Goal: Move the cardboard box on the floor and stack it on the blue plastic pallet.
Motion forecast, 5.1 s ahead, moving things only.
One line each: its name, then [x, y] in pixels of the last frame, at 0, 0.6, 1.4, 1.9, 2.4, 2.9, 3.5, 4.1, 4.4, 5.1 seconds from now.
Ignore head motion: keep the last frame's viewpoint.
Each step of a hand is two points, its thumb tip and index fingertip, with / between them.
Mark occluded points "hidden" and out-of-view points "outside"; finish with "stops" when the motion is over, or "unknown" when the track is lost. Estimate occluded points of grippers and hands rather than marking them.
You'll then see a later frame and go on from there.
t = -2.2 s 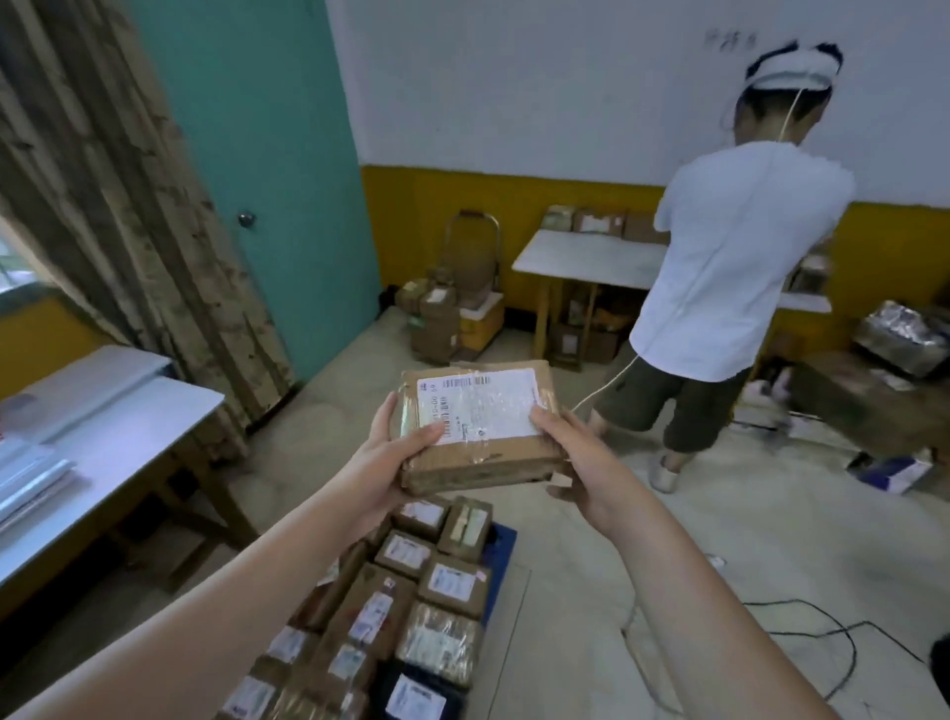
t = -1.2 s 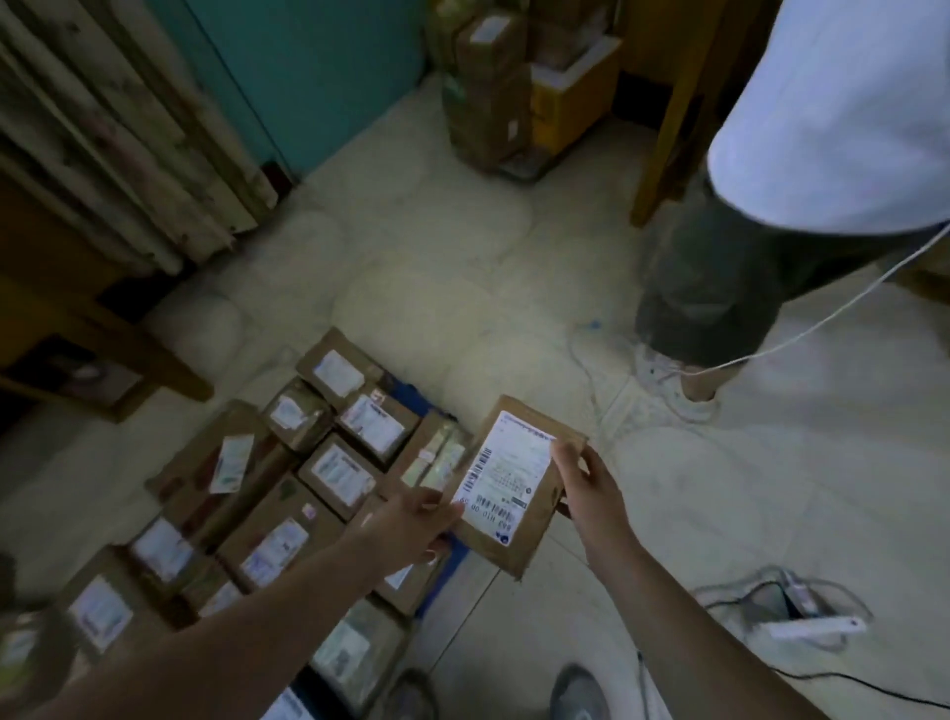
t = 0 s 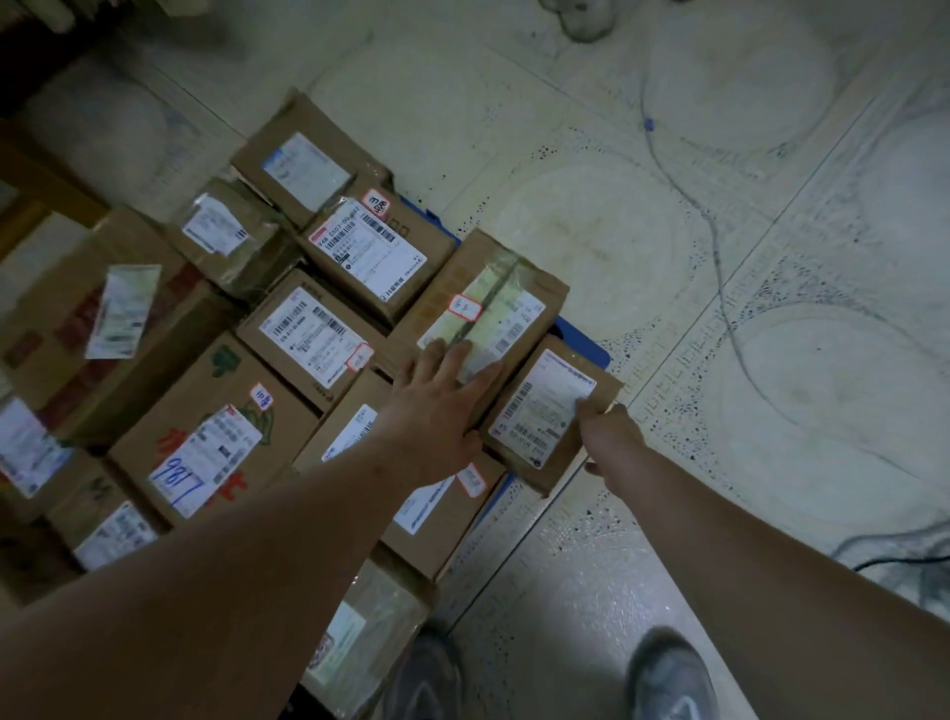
left hand: [480, 426]/[495, 349] outside unknown
right hand: [581, 393]/[601, 409] outside unknown

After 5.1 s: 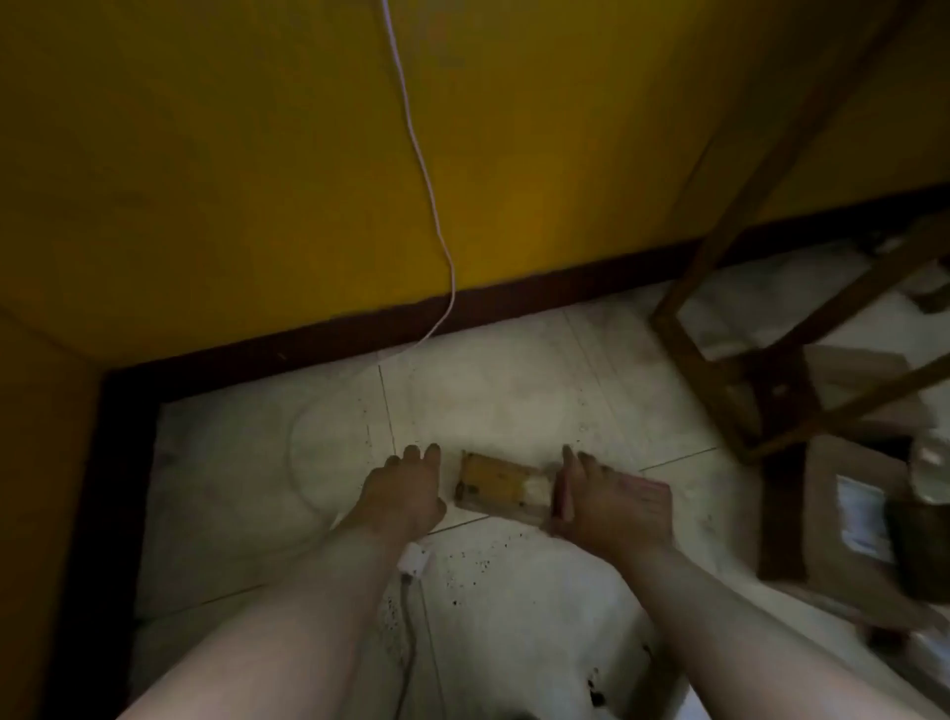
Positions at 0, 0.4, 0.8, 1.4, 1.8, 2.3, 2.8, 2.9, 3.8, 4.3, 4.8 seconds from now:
yellow and brown taped box: [505, 488] [481, 475] outside hidden hidden hidden hidden hidden hidden hidden hidden
left hand: [441, 495]/[432, 440] [406, 481]/[412, 436] unknown
right hand: [547, 512]/[569, 439] [507, 506]/[513, 459] unknown

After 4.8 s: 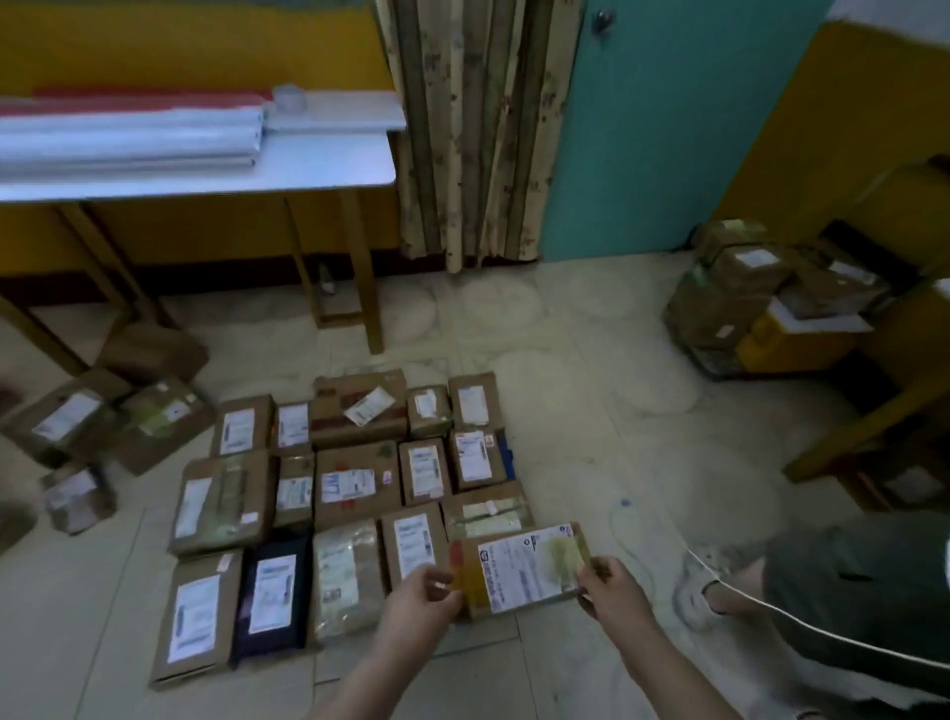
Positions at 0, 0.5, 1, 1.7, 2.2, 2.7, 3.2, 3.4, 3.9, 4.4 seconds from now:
yellow and brown taped box: [522, 569] [505, 576] [493, 569] hidden hidden hidden hidden hidden hidden hidden
left hand: [463, 597]/[455, 589] [476, 592]/[478, 594] [457, 583]/[448, 566] unknown
right hand: [576, 568]/[576, 570] [541, 577]/[542, 574] [527, 568]/[540, 565] outside unknown

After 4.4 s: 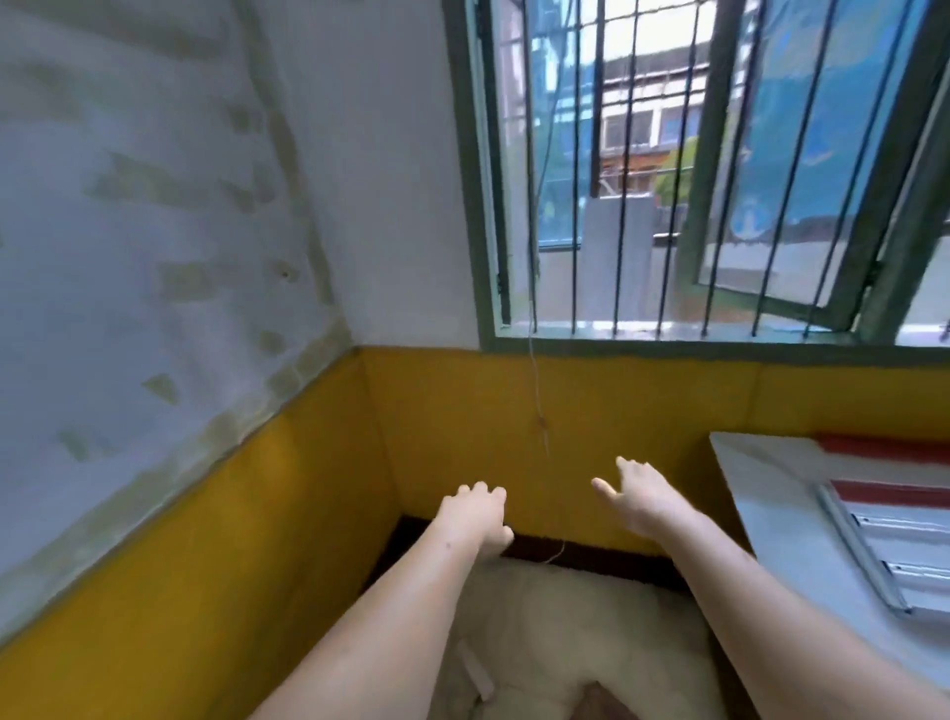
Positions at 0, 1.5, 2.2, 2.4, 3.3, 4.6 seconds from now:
pink cardboard box: [601, 704] outside [671, 479] [777, 390] hidden hidden
left hand: [507, 523]/[496, 489] [598, 711]/[595, 695] [638, 434]/[623, 453] [719, 365]/[703, 351] unknown
right hand: [592, 475]/[622, 453] outside [736, 478]/[732, 498] [867, 403]/[873, 391] unknown

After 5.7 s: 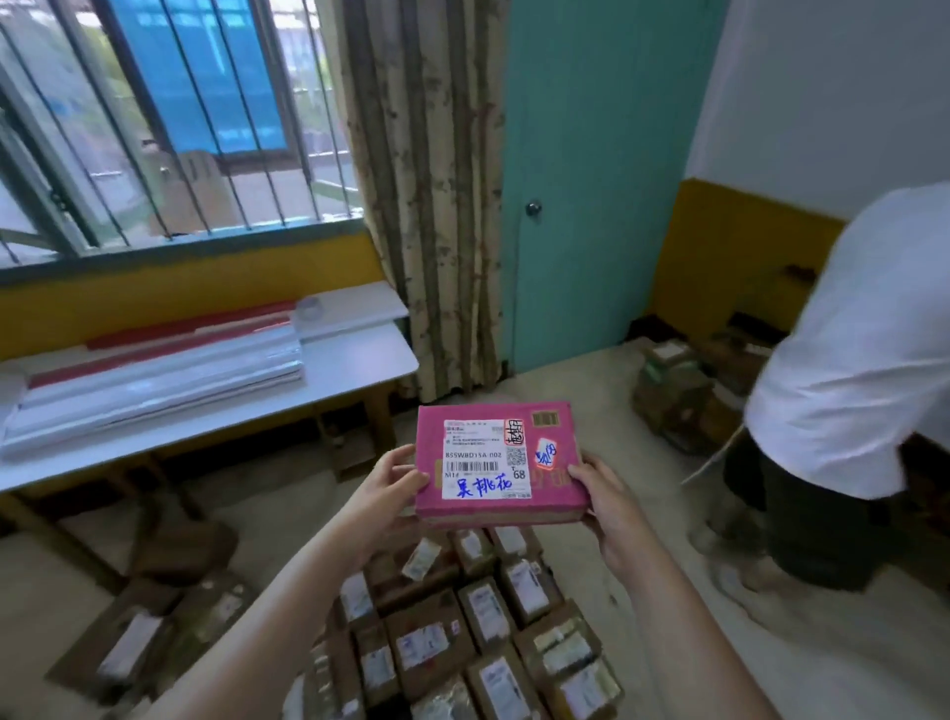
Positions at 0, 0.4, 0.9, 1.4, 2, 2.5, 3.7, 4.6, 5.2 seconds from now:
pink cardboard box: [499, 463] [454, 454] [504, 452] [506, 513] [503, 524] stops
left hand: [429, 471]/[420, 448] [411, 480]/[389, 471] [515, 477]/[468, 475] [482, 544]/[468, 523] [442, 537]/[429, 515] [158, 477]/[112, 443] outside outside outside
right hand: [568, 467]/[563, 455] [498, 434]/[499, 424] [514, 472]/[516, 457] [522, 508]/[518, 506] [485, 492]/[491, 485] [172, 368]/[194, 334] outside outside outside

